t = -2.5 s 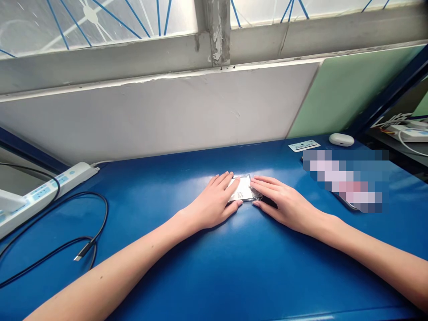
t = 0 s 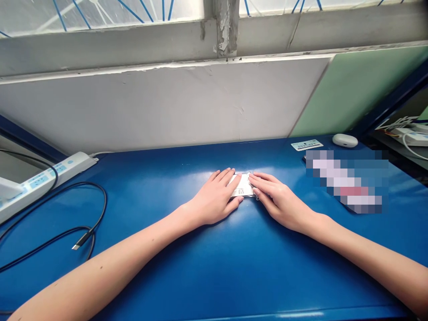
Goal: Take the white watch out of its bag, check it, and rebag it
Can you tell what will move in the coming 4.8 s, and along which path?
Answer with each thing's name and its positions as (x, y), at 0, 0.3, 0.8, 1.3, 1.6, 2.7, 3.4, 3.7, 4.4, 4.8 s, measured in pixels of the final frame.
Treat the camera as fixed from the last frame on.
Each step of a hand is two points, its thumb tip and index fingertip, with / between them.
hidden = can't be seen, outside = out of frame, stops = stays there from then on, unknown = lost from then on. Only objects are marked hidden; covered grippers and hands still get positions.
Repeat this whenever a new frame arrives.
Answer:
right hand: (256, 191)/(243, 183) (256, 191)/(246, 186) (254, 197)/(244, 184) (251, 194)/(244, 184) (255, 187)/(248, 186) (254, 188)/(244, 184) (256, 182)/(253, 187) (252, 182)/(249, 190) (254, 194)/(242, 189) (254, 201)/(240, 197)

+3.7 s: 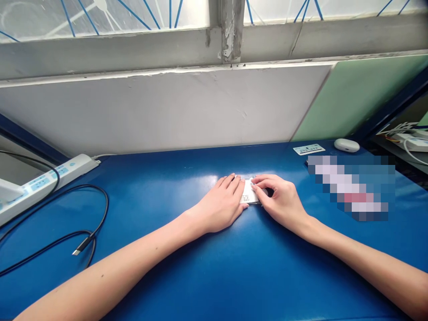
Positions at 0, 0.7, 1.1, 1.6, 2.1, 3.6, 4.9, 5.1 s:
clear plastic bag with white label: (249, 192) (248, 192) (248, 192) (252, 191) (272, 184) (250, 198) stops
white watch: hidden hidden hidden hidden (273, 181) (250, 196) stops
left hand: (247, 206)/(245, 185) (247, 205)/(246, 184) (247, 204)/(246, 185) (247, 203)/(251, 184) (237, 187)/(239, 169) (244, 224)/(243, 181) (243, 220)/(241, 178) (243, 220)/(241, 178)
right hand: (255, 186)/(253, 194) (257, 198)/(246, 193) (258, 205)/(244, 201) (264, 184)/(251, 176) (282, 162)/(278, 165) (263, 221)/(250, 175) (259, 218)/(248, 179) (260, 217)/(249, 177)

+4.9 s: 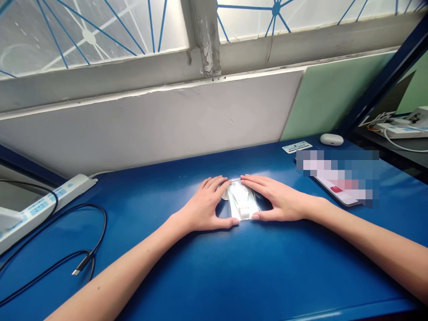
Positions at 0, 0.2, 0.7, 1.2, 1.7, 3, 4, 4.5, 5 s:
clear plastic bag with white label: (243, 201) (242, 200) (238, 193) (236, 194) (236, 194) (236, 191) (240, 187) (243, 192) (240, 193)
white watch: (243, 199) (242, 198) (238, 191) (237, 192) (237, 192) (237, 190) hidden hidden hidden
left hand: (238, 224)/(233, 183) (238, 224)/(234, 182) (219, 195)/(223, 173) (217, 188)/(224, 181) (232, 212)/(228, 184) (232, 205)/(227, 173) (230, 201)/(223, 167) (235, 211)/(231, 184) (235, 211)/(230, 185)
right hand: (254, 220)/(240, 182) (254, 219)/(241, 181) (254, 193)/(248, 181) (254, 203)/(245, 183) (255, 205)/(245, 178) (254, 204)/(243, 177) (253, 182)/(251, 177) (256, 195)/(248, 177) (255, 200)/(246, 175)

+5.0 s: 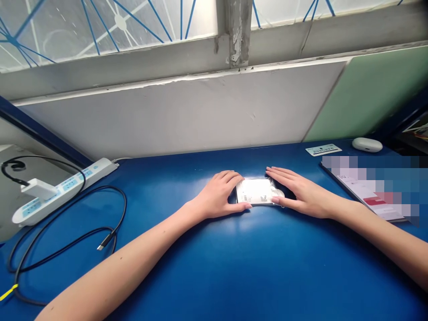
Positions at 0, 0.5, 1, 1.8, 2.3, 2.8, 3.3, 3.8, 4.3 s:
left hand: (252, 209)/(247, 182) (252, 208)/(248, 183) (250, 208)/(247, 181) (249, 207)/(246, 181) (246, 195)/(247, 182) (248, 199)/(247, 182) (250, 208)/(247, 182) stops

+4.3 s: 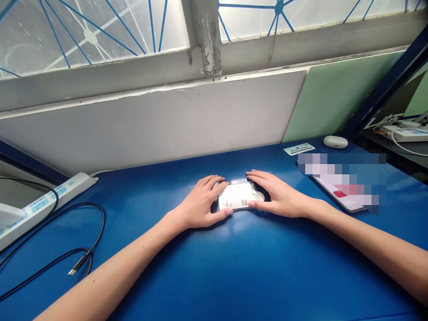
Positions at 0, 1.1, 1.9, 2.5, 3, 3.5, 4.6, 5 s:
left hand: (231, 213)/(231, 186) (231, 214)/(230, 187) (231, 214)/(229, 187) (233, 217)/(231, 188) (234, 219)/(231, 188) (232, 216)/(231, 190) (240, 212)/(232, 186) (240, 210)/(236, 189)
right hand: (249, 205)/(245, 178) (250, 204)/(244, 177) (250, 204)/(245, 179) (248, 204)/(244, 178) (257, 196)/(242, 183) (259, 193)/(243, 187) (250, 199)/(248, 194) (250, 201)/(245, 196)

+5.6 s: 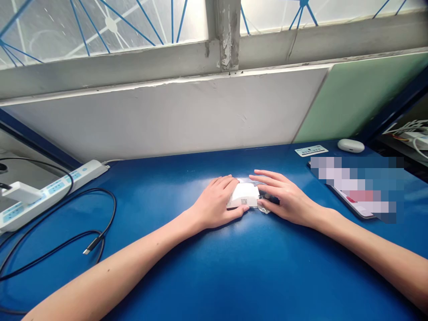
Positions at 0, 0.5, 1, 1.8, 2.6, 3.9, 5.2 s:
clear plastic bag with white label: (245, 195) (244, 195) (245, 196) (243, 193) (242, 193) (242, 194) (253, 201)
white watch: hidden hidden hidden (260, 190) (259, 187) (262, 181) (256, 192)
left hand: (247, 209)/(243, 189) (248, 207)/(243, 189) (249, 211)/(244, 190) (246, 208)/(241, 188) (247, 207)/(242, 189) (246, 207)/(242, 181) (249, 198)/(254, 190)
right hand: (261, 200)/(253, 195) (259, 201)/(254, 195) (260, 200)/(255, 200) (267, 195)/(264, 192) (261, 199)/(251, 188) (273, 184)/(265, 180) (263, 198)/(255, 189)

